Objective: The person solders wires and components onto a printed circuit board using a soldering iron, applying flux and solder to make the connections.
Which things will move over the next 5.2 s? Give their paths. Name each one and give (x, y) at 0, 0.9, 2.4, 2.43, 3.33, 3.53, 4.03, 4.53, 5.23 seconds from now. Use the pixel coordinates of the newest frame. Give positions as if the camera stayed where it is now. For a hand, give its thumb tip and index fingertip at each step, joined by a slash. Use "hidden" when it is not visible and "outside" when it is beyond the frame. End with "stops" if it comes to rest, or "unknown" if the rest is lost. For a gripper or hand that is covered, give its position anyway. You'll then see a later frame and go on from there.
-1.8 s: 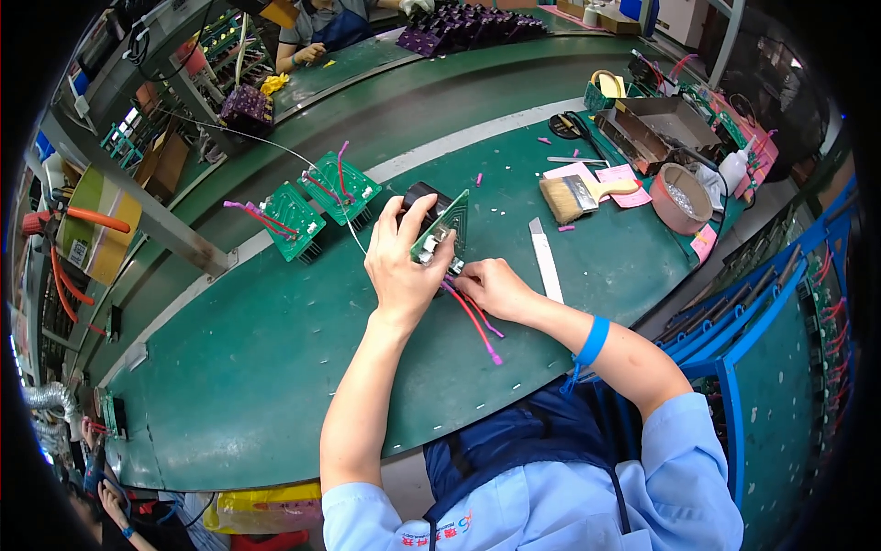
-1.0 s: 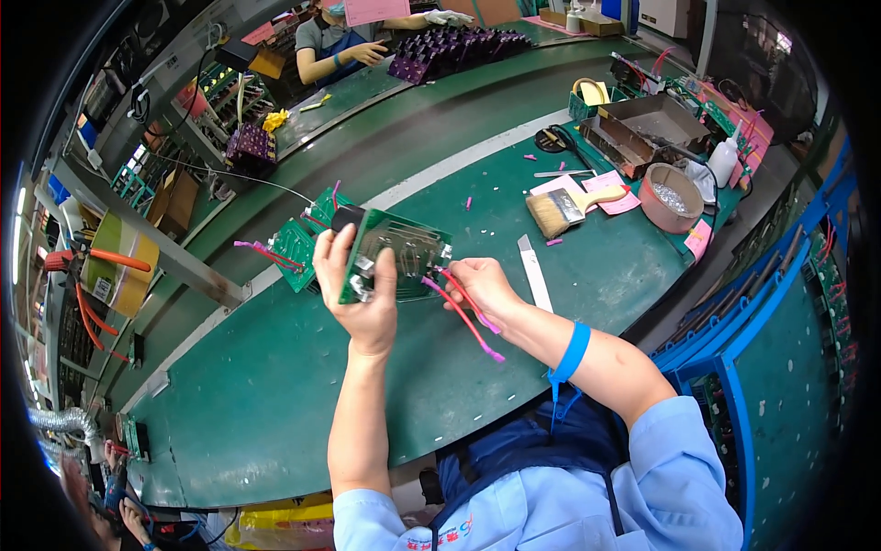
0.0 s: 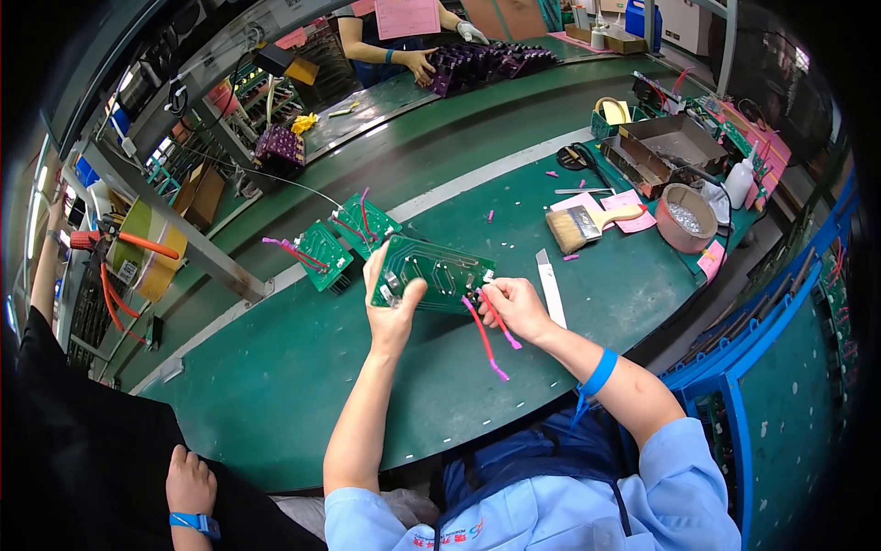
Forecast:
green circuit board with black capacitors: (432, 275) (439, 313) (492, 239) (490, 238) (485, 226) stops
soldering iron with dark handle: (695, 172) (695, 172) hidden hidden (720, 160) (665, 215) (560, 272) (555, 266) (557, 256)
red wire with purple tip: (498, 318) (506, 328) (482, 294) (478, 294) (464, 289) stops
thin silver solder wire: (310, 191) (310, 191) (310, 191) (310, 191) (310, 191) (352, 229) (379, 272) (378, 272) (374, 266)
left hand: (424, 283)/(392, 247) (423, 311)/(416, 293) (511, 233)/(515, 203) (510, 233)/(514, 201) (471, 207)/(474, 186) (416, 244)/(411, 240) (458, 318)/(451, 308) (461, 303)/(454, 301) (454, 291)/(455, 287)
right hand: (482, 286)/(480, 302) (503, 281)/(502, 291) (706, 171)/(693, 179) (710, 171)/(696, 180) (696, 138)/(689, 142) (641, 208)/(640, 205) (539, 282)/(533, 268) (527, 276)/(524, 263) (530, 265)/(525, 258)

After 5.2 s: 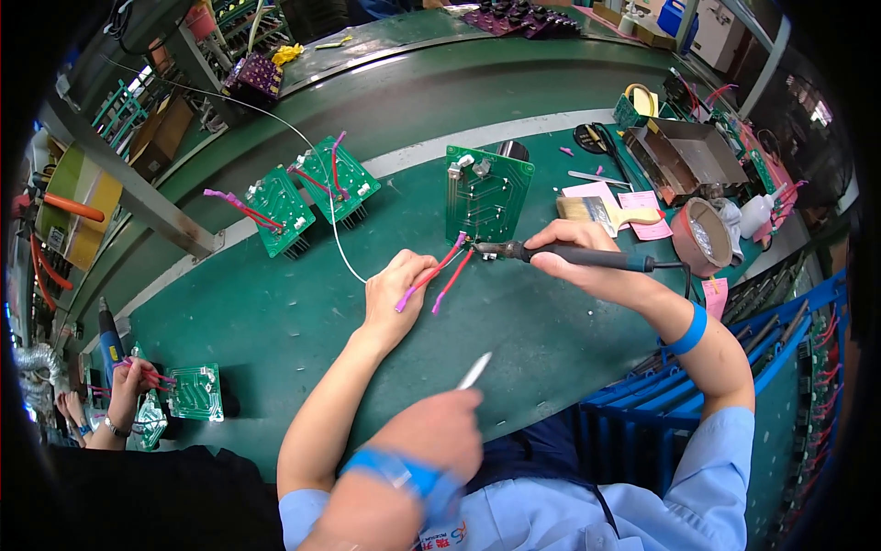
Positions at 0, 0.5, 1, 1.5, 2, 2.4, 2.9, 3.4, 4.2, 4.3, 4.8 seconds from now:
soldering iron with dark handle: (569, 255) (570, 262) (566, 266) (566, 266) (560, 278) (560, 278) (559, 279) (561, 268) (557, 293) (560, 287) (561, 258)
red wire with purple tip: (453, 280) (453, 280) (453, 280) (453, 280) (453, 280) (456, 275) (466, 263) stops
thin silver solder wire: (337, 241) (344, 239) (345, 237) (350, 237) (326, 249) (333, 263) (348, 259) stops
left hand: (433, 272)/(435, 266) (440, 255)/(441, 251) (442, 253)/(446, 248) (447, 252)/(452, 245) (415, 280)/(411, 278) (447, 293)/(434, 289) (450, 296)/(452, 275) (459, 288)/(456, 277) stops
right hand: (537, 262)/(530, 250) (539, 269)/(535, 254) (537, 273)/(532, 258) (539, 270)/(535, 256) (532, 284)/(528, 269) (532, 284)/(528, 269) (534, 284)/(531, 269) (536, 276)/(531, 261) (529, 295)/(533, 275) (532, 289)/(534, 271) (540, 274)/(528, 260)

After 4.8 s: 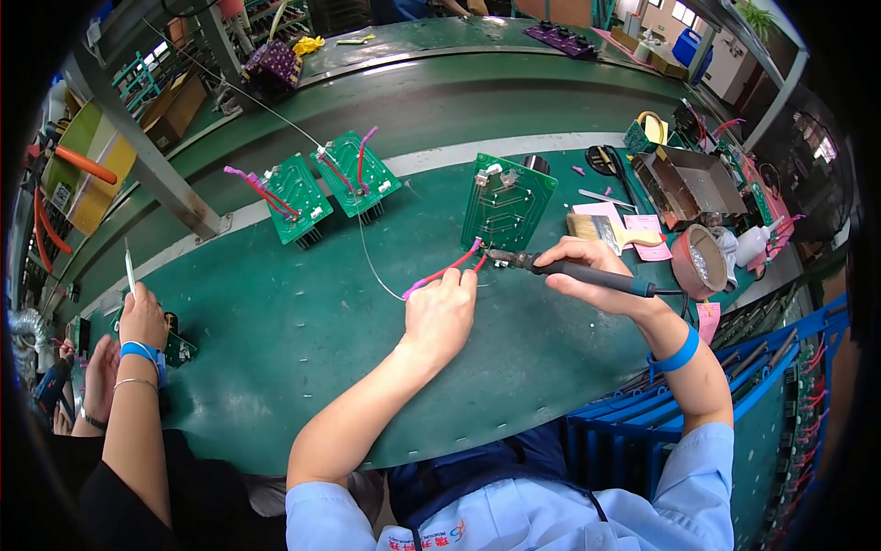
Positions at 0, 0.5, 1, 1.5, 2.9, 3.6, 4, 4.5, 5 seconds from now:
soldering iron with dark handle: (571, 270) (576, 282) (546, 307) (549, 307) (556, 303) (559, 293) (558, 292) (562, 291) (568, 300)
red wire with purple tip: (479, 266) (465, 312) (456, 350) stops
thin silver solder wire: (366, 253) (360, 280) (350, 275) (376, 252) (376, 235) (382, 185) (376, 188) (378, 191) (390, 193)
left hand: (467, 292)/(465, 280) (457, 340)/(452, 332) (456, 313)/(451, 313) (470, 270)/(467, 268) (464, 230)/(453, 230) (500, 154)/(491, 139) (493, 152)/(483, 139) (497, 157)/(485, 142) (517, 169)/(505, 151)
right hand: (551, 283)/(539, 269) (558, 291)/(550, 274) (537, 315)/(531, 299) (541, 315)/(533, 297) (543, 310)/(534, 291) (546, 303)/(537, 282) (547, 303)/(539, 282) (551, 303)/(543, 285) (558, 311)/(550, 293)

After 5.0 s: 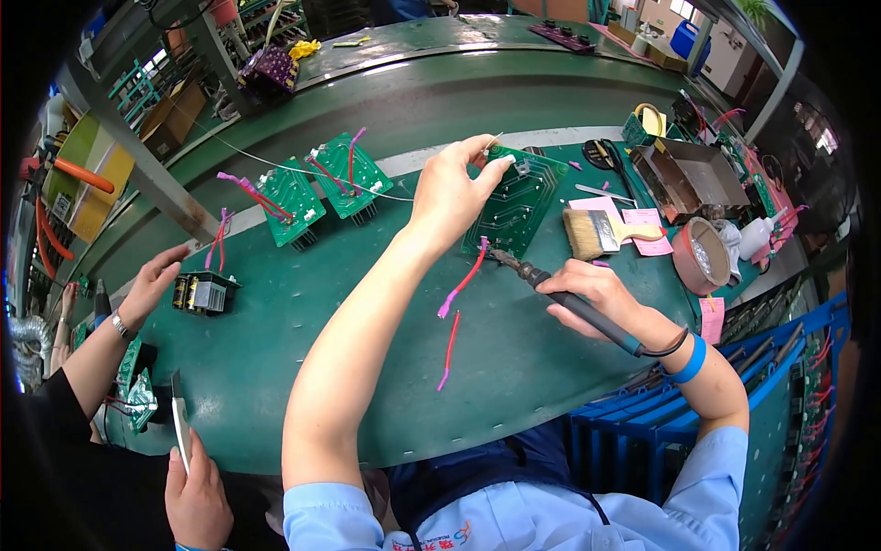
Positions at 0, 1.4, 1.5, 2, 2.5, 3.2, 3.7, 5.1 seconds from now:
thin silver solder wire: (381, 194) (377, 194) (376, 193) (368, 194) (359, 189) (359, 187) (348, 185) (371, 245)
left hand: (508, 165)/(496, 147) (501, 167)/(491, 150) (498, 167)/(489, 151) (489, 173)/(480, 157) (482, 173)/(479, 143) (485, 174)/(487, 147) (458, 201)/(451, 221) (457, 264)/(449, 265)

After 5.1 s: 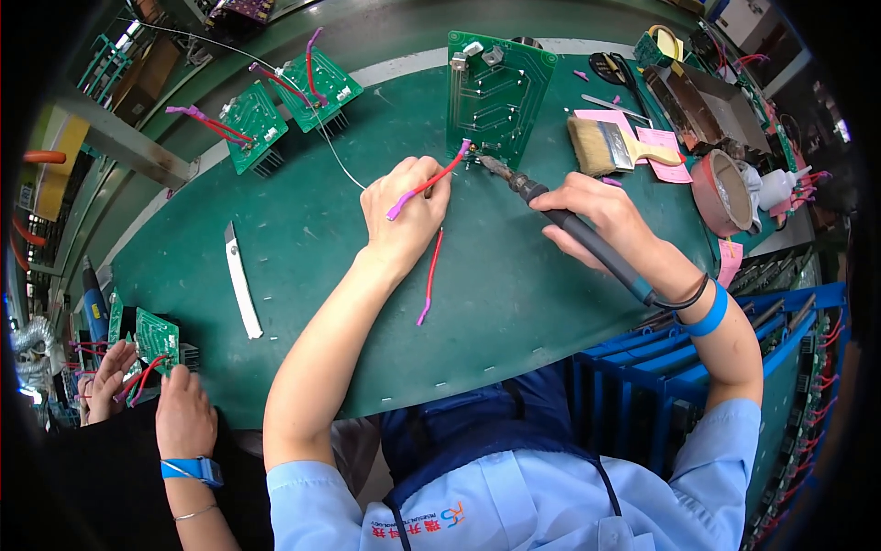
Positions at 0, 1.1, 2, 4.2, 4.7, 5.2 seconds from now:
thin silver solder wire: (340, 161) (338, 137) stops
left hand: (442, 177)/(432, 179) (445, 148)/(443, 146) (449, 153)/(447, 152) (446, 155)/(443, 153) stops

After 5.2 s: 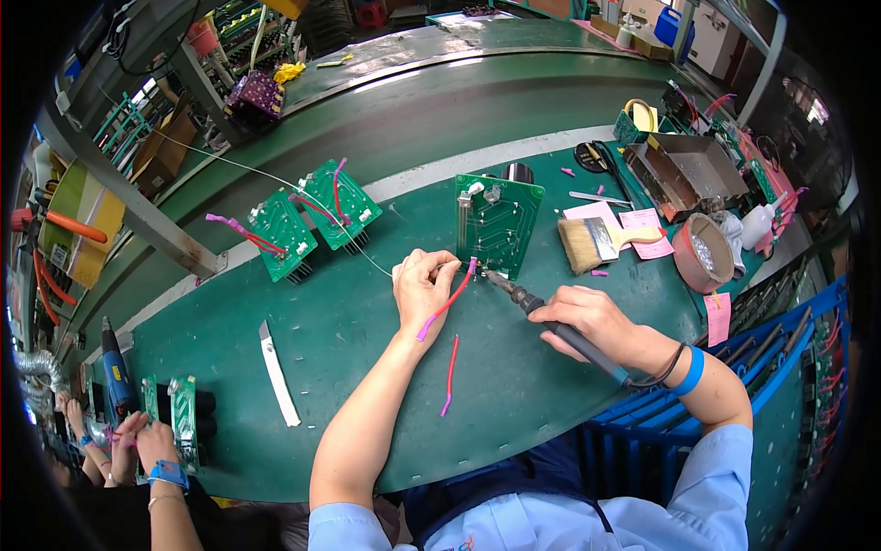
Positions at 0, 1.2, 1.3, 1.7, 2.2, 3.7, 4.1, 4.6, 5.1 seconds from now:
green circuit board with black capacitors: (497, 226) (497, 226) (497, 226) (497, 226) (497, 226) (501, 228) (506, 233) (507, 247) (512, 238)
soldering iron with dark handle: hidden (555, 326) (555, 326) (554, 327) (553, 328) (550, 331) (549, 337) (545, 342) (543, 343)
left hand: (452, 264)/(449, 262) (454, 261)/(450, 260) (455, 262)/(449, 261) (455, 262)/(451, 262) (455, 262)/(451, 261) (496, 217)/(512, 178) (490, 223)/(511, 196) (489, 241)/(513, 213) (486, 236)/(512, 210)

